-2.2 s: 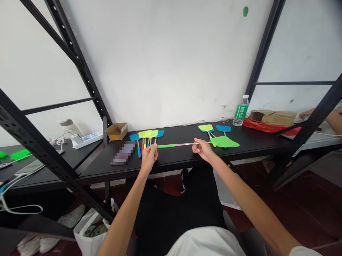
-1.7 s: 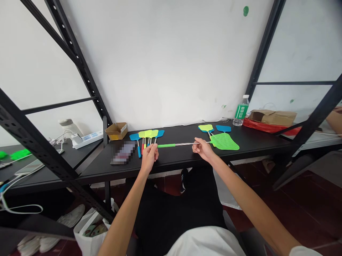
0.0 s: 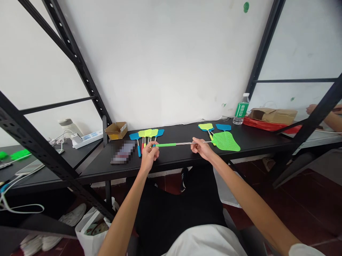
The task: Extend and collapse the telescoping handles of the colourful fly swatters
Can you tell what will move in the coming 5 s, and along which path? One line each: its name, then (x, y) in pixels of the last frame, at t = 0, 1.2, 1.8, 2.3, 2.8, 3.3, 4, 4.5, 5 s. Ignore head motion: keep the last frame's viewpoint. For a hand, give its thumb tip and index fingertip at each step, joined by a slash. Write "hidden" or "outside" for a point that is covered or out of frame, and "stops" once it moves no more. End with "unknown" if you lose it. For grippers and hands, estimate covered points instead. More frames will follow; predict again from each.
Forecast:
left hand: (158, 146)/(158, 145) (158, 143)/(155, 156) (160, 143)/(160, 153) (159, 145)/(160, 146) (154, 142)/(154, 153) (160, 145)/(159, 142) (152, 142)/(149, 154) (159, 144)/(158, 143) (158, 144)/(157, 154)

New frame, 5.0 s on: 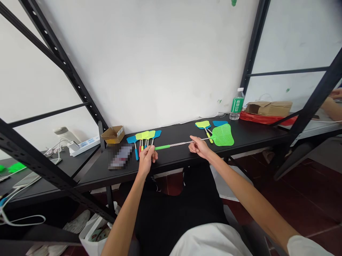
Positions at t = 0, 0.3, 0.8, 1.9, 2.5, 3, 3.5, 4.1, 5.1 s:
left hand: (154, 146)/(154, 156) (152, 145)/(149, 160) (149, 144)/(144, 159) (147, 144)/(143, 159) (146, 144)/(146, 157) (151, 146)/(152, 146) (151, 146)/(152, 146) (148, 145)/(145, 159) (155, 147)/(153, 159)
right hand: (190, 136)/(195, 150) (189, 138)/(195, 151) (187, 140)/(185, 149) (186, 145)/(184, 148) (188, 140)/(184, 146) (191, 134)/(191, 150) (190, 137)/(192, 150) (188, 139)/(191, 150) (189, 137)/(193, 149)

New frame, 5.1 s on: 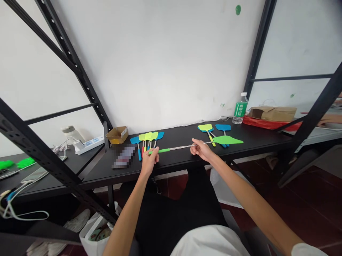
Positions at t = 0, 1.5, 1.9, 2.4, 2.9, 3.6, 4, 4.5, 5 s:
left hand: (158, 148)/(157, 160) (155, 146)/(150, 159) (159, 149)/(158, 150) (162, 152)/(161, 148) (162, 149)/(162, 150) (157, 147)/(155, 159) (159, 147)/(158, 157) (160, 150)/(159, 147) (160, 150)/(159, 148)
right hand: (192, 139)/(196, 151) (190, 142)/(190, 152) (192, 140)/(192, 150) (191, 140)/(190, 152) (189, 144)/(190, 153) (188, 145)/(187, 154) (190, 143)/(190, 152) stops

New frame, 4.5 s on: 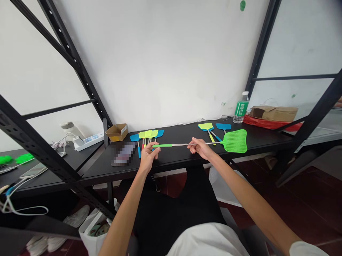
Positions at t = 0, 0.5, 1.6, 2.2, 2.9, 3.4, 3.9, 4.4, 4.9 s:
left hand: (160, 148)/(159, 145) (160, 147)/(159, 145) (160, 145)/(159, 150) (160, 146)/(159, 147) (154, 143)/(150, 157) (158, 145)/(156, 155) stops

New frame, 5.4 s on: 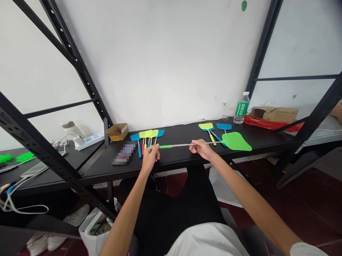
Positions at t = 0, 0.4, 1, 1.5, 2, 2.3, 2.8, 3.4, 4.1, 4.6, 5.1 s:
green telescoping fly swatter: (189, 145) (189, 145) (189, 144) (187, 147) (186, 153) (187, 151) (191, 151) (188, 150) (190, 149) stops
left hand: (159, 145)/(157, 156) (159, 145)/(157, 156) (158, 144)/(159, 153) (171, 146)/(170, 155) (181, 151)/(178, 163) (180, 148)/(176, 162) (176, 145)/(170, 159) (188, 152)/(186, 159) (181, 146)/(180, 162) (178, 145)/(179, 161) (183, 150)/(181, 151)
right hand: (192, 141)/(190, 149) (192, 141)/(190, 149) (191, 140)/(190, 148) (186, 141)/(185, 153) (181, 145)/(184, 163) (181, 148)/(182, 162) (183, 151)/(180, 158) (185, 141)/(189, 158) (184, 144)/(184, 159) (187, 146)/(186, 155) (187, 142)/(186, 157)

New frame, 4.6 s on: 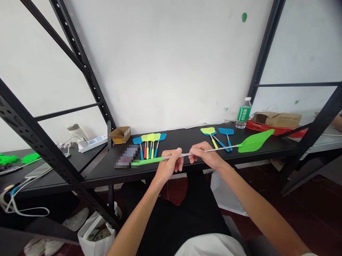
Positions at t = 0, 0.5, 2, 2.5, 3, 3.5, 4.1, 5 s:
green telescoping fly swatter: (193, 153) (195, 152) (196, 155) (194, 156) (198, 153) (203, 159) (191, 151) (194, 152)
left hand: (182, 149)/(183, 165) (187, 154)/(184, 155) (187, 151)/(185, 165) (191, 159)/(190, 164) (187, 155)/(184, 170) (183, 149)/(179, 168) (183, 151)/(182, 161) (181, 152)/(181, 162)
right hand: (190, 151)/(189, 159) (190, 146)/(189, 161) (190, 151)/(188, 166) (187, 148)/(194, 168) (188, 148)/(189, 166) (189, 152)/(188, 166) (186, 144)/(190, 158) (185, 149)/(184, 160)

